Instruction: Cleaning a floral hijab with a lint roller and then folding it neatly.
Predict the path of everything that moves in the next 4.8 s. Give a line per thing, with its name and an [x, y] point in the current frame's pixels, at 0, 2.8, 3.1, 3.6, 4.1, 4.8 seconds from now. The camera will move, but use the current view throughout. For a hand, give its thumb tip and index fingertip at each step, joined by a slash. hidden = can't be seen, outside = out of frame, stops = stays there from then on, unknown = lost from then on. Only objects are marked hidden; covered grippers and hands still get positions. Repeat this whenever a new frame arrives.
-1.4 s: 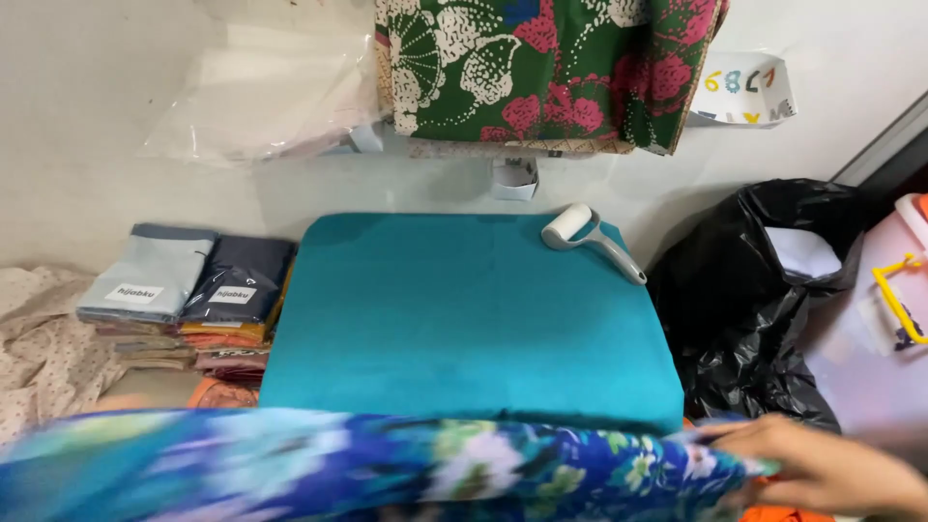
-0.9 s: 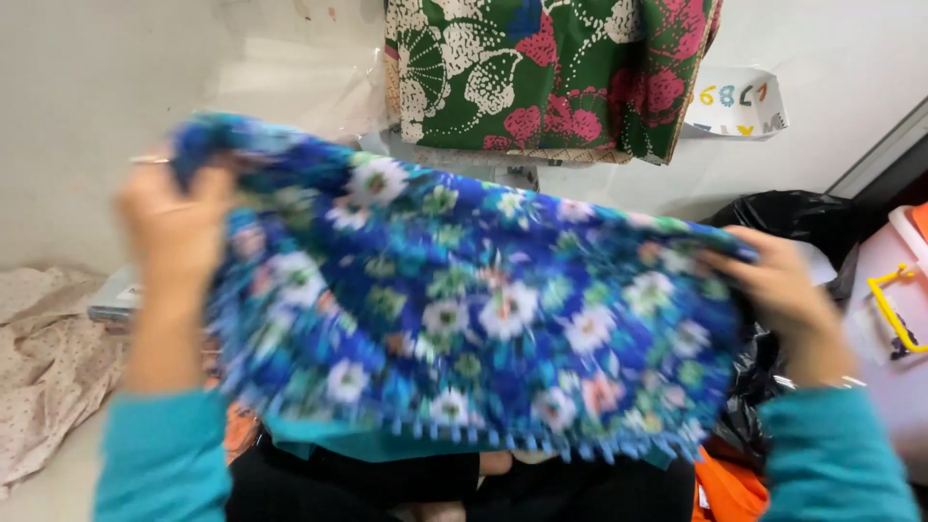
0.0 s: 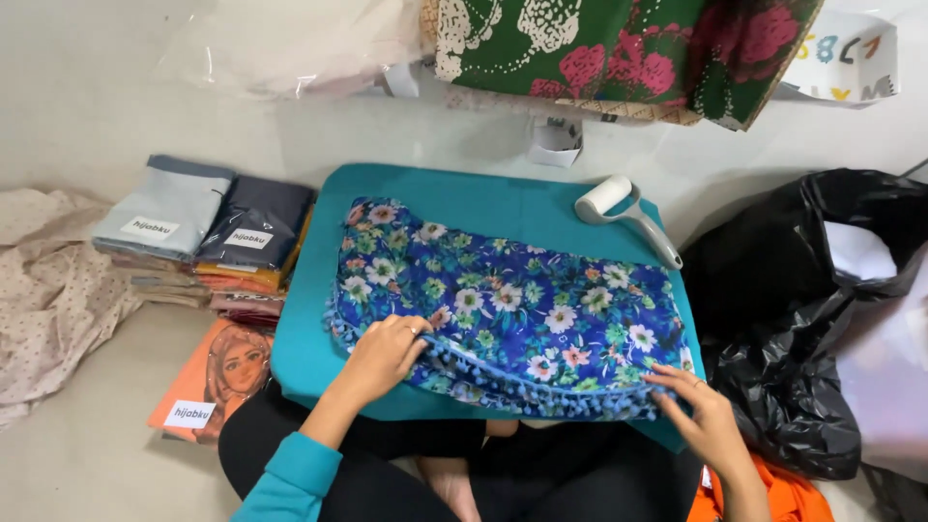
blue floral hijab with pom-pom trim: [508, 319] [530, 372] [491, 330] [476, 311] [481, 315] [487, 311]
white and grey lint roller: [625, 212] [625, 212] [625, 212] [625, 212] [625, 212] [626, 192]
left hand: [425, 347]/[428, 334] [293, 310]/[249, 273] [371, 232]/[328, 187] [377, 247]/[348, 192] [355, 210]/[350, 204] [408, 223]/[404, 215]
right hand: [654, 401]/[646, 382] outside [635, 220]/[690, 193] [593, 245]/[614, 200] [598, 249]/[600, 224] [652, 236]/[651, 203]

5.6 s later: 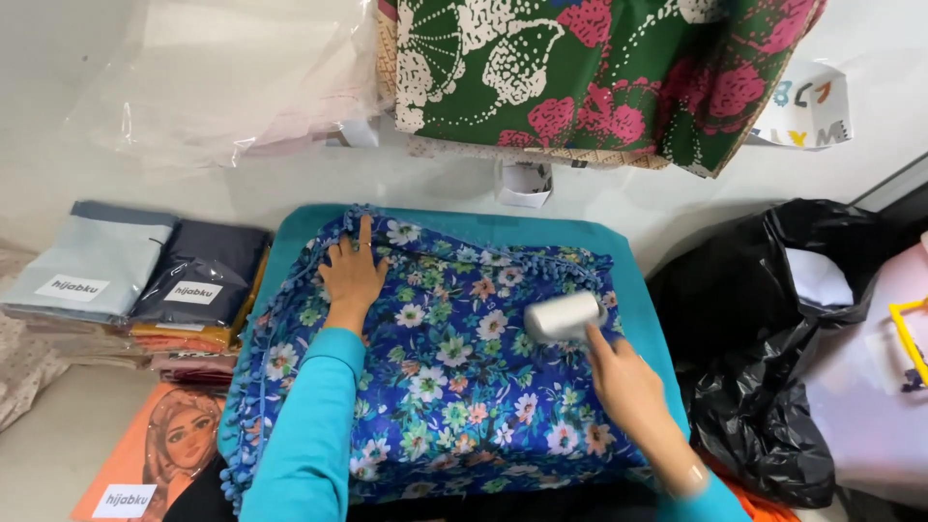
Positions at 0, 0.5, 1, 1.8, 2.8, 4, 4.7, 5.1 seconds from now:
white and grey lint roller: [574, 325] [562, 237] [571, 277] [496, 315] [431, 339] [375, 350] [400, 393] [416, 346]
left hand: [384, 260]/[362, 216] [367, 262]/[342, 233] [364, 265]/[342, 228] [333, 294]/[308, 268] [322, 288]/[301, 265] [278, 368]/[248, 366] [260, 359]/[241, 335] [365, 344]/[338, 312]
right hand: [595, 354]/[592, 324] [567, 260]/[575, 239] [580, 303]/[579, 280] [526, 337]/[523, 311] [487, 343]/[467, 323] [445, 344]/[419, 330] [459, 405]/[434, 378] [463, 371]/[448, 334]

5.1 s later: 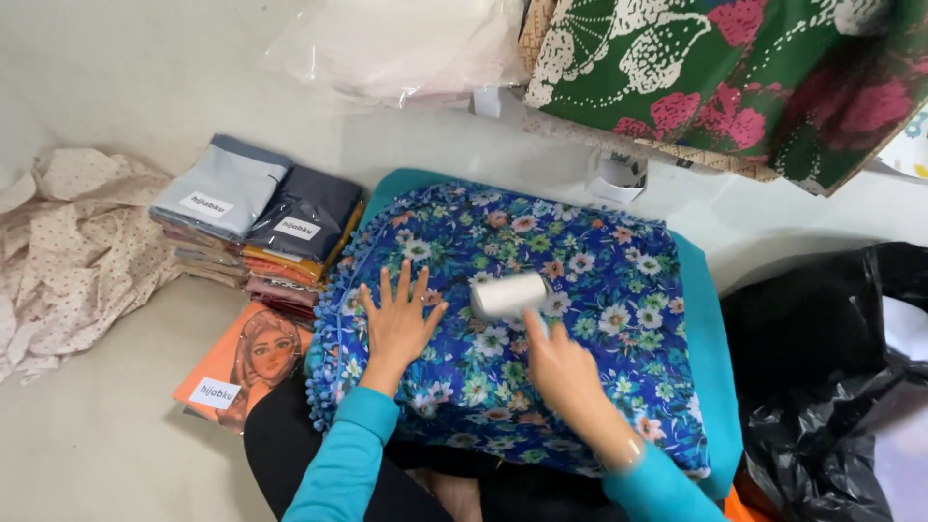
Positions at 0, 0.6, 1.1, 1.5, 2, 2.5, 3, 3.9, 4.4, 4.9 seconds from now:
white and grey lint roller: [518, 306] [494, 224] [574, 267] [594, 267] [654, 281] [660, 304] [662, 363] [402, 308] [599, 400] [624, 276]
left hand: [444, 306]/[423, 272] [444, 305]/[422, 271] [445, 305]/[424, 271] [442, 307]/[421, 272] [443, 307]/[422, 274] [442, 308]/[423, 274] [357, 374]/[316, 354] [321, 373]/[304, 348] [401, 344]/[374, 307] [481, 337]/[467, 299]
right hand: [538, 346]/[530, 309] [507, 248]/[502, 225] [586, 297]/[582, 269] [605, 296]/[607, 274] [660, 305]/[664, 288] [671, 335]/[674, 313] [715, 407]/[699, 369] [451, 316]/[420, 306] [644, 449]/[622, 407] [637, 305]/[635, 283]

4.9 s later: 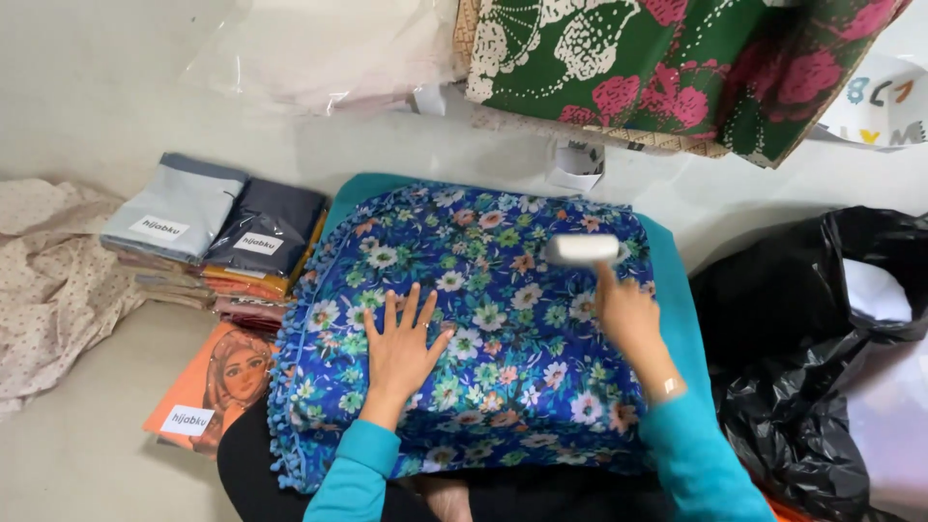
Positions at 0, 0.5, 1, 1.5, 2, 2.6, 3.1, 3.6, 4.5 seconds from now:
blue floral hijab with pom-pom trim: [467, 331] [467, 331] [467, 331] [467, 331] [467, 331] [467, 331] [487, 318] [499, 316] [487, 366]
white and grey lint roller: [592, 261] [623, 288] [630, 292] [632, 285] [925, 131] [868, 149] stops
left hand: [449, 334]/[433, 298] [452, 335]/[435, 298] [450, 340]/[430, 298] [449, 340]/[430, 297] [450, 338]/[429, 298] [391, 253]/[387, 217] [364, 208]/[364, 189] [357, 196]/[358, 184] [318, 322]/[329, 281]
right hand: [601, 289]/[599, 267] [628, 324]/[630, 294] [637, 329]/[644, 295] [638, 319]/[644, 288] [923, 204]/outside [793, 225]/[816, 196] [625, 233]/[643, 223] [637, 212]/[645, 213] [713, 355]/[710, 348]

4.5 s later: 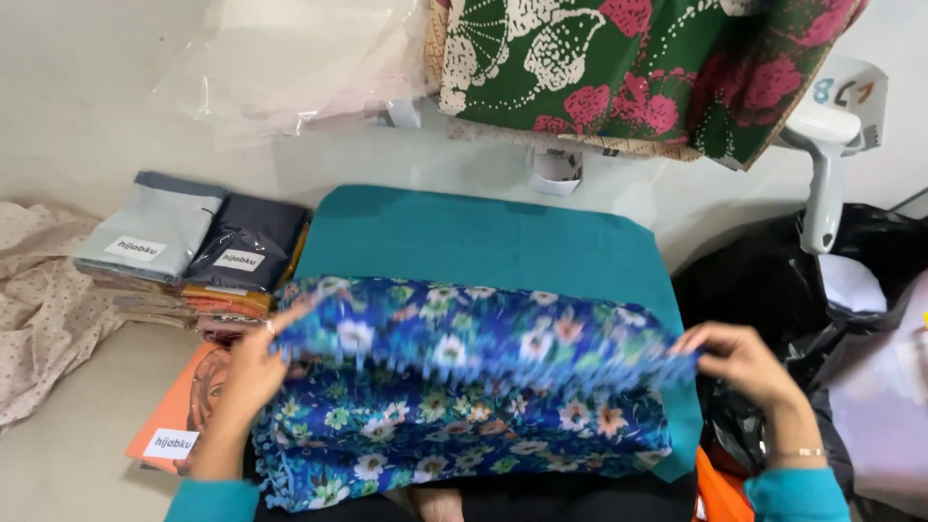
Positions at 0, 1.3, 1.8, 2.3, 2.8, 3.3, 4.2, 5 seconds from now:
blue floral hijab with pom-pom trim: [471, 377] [472, 388] [473, 396] [514, 371] [501, 345] stops
white and grey lint roller: [824, 151] [824, 151] [824, 151] [824, 151] [824, 151] [824, 151] [824, 151] [875, 210]
left hand: [298, 341]/[307, 298] [314, 293]/[312, 303] [254, 338]/[259, 321] [202, 231]/[192, 211] [342, 203]/[332, 206] [369, 240]/[332, 228] [368, 301]/[353, 269] [330, 350]/[311, 338]
right hand: [693, 356]/[690, 349] [629, 308]/[635, 314] [728, 358]/[700, 344] [892, 312]/[897, 324] [688, 249]/[689, 254] [645, 303]/[680, 276] [743, 298]/[746, 282] [858, 215]/[844, 214]

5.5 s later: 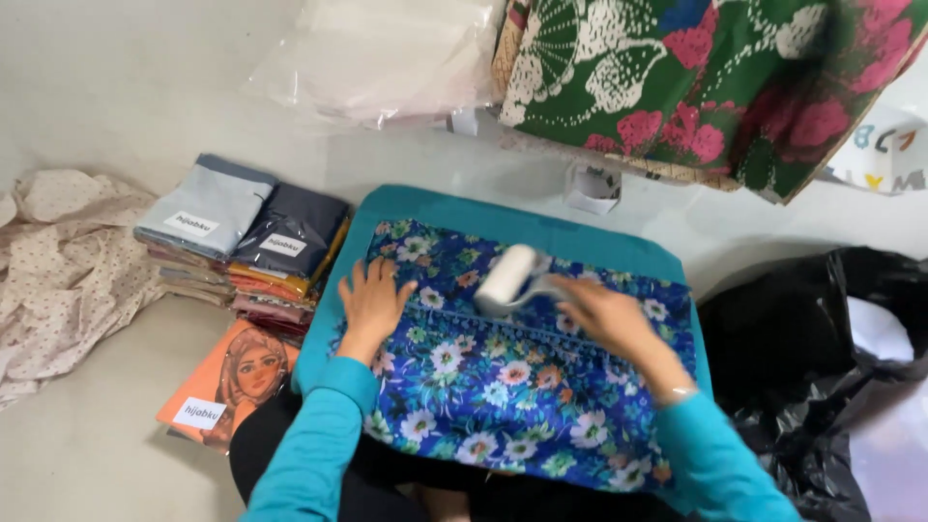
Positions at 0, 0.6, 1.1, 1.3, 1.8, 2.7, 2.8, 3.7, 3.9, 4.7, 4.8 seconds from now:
white and grey lint roller: [523, 284] [447, 253] [532, 300] [523, 259] [585, 323] [656, 333] [666, 318] [684, 320] [679, 298] [657, 307] [657, 332]
right hand: [567, 302]/[558, 276] [474, 272]/[469, 252] [546, 325]/[548, 303] [533, 288]/[540, 271] [585, 352]/[600, 328] [653, 360]/[672, 348] [661, 342]/[679, 331] [680, 347]/[695, 339] [675, 319]/[689, 319] [652, 331]/[669, 327] [654, 358]/[671, 352]

